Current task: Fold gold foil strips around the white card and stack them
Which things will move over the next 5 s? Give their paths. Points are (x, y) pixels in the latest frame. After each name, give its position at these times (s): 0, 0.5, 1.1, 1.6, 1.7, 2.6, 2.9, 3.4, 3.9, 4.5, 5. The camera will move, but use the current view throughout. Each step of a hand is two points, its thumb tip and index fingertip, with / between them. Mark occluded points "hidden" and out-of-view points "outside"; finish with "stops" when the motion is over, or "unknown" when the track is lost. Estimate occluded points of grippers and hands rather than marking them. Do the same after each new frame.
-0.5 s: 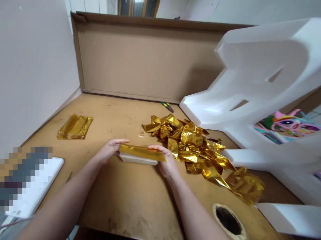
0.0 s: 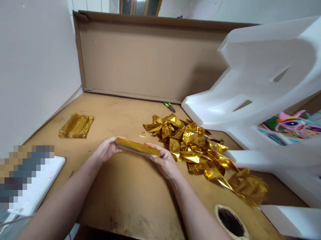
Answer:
left hand: (120, 139)/(126, 138) (127, 140)/(123, 148) (125, 148)/(126, 147) (135, 163)/(137, 155) (135, 162)/(139, 154) (130, 157)/(129, 149) (136, 163)/(138, 152) (138, 169)/(139, 151) (135, 164)/(129, 147) (141, 169)/(136, 149) (141, 170)/(136, 149)
right hand: (149, 156)/(146, 145) (147, 147)/(147, 154) (147, 147)/(151, 156) (146, 148)/(147, 139) (139, 153)/(138, 142) (139, 160)/(141, 149) (140, 160)/(142, 150) (128, 163)/(131, 147) (135, 161)/(139, 147) (135, 161)/(139, 148) (137, 156)/(144, 144)

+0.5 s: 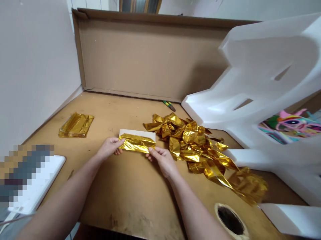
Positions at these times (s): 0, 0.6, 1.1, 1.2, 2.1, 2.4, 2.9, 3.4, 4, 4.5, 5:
gold foil sheet: (137, 141) (138, 150) (137, 148) (137, 148) (136, 149) (139, 149) (138, 147) (135, 149) (138, 149) stops
left hand: (127, 140)/(123, 147) (125, 147)/(126, 147) (135, 162)/(137, 154) (135, 161)/(139, 153) (130, 156)/(129, 148) (136, 162)/(138, 151) (138, 168)/(139, 150) (135, 163)/(129, 146) (141, 168)/(136, 148) (140, 169)/(135, 148) (139, 161)/(141, 147)
right hand: (147, 146)/(147, 153) (147, 146)/(151, 155) (146, 147)/(147, 138) (139, 152)/(138, 141) (139, 159)/(141, 149) (140, 159)/(142, 149) (128, 162)/(131, 146) (135, 160)/(139, 146) (135, 160)/(139, 147) (137, 155)/(144, 143) (121, 146)/(124, 138)

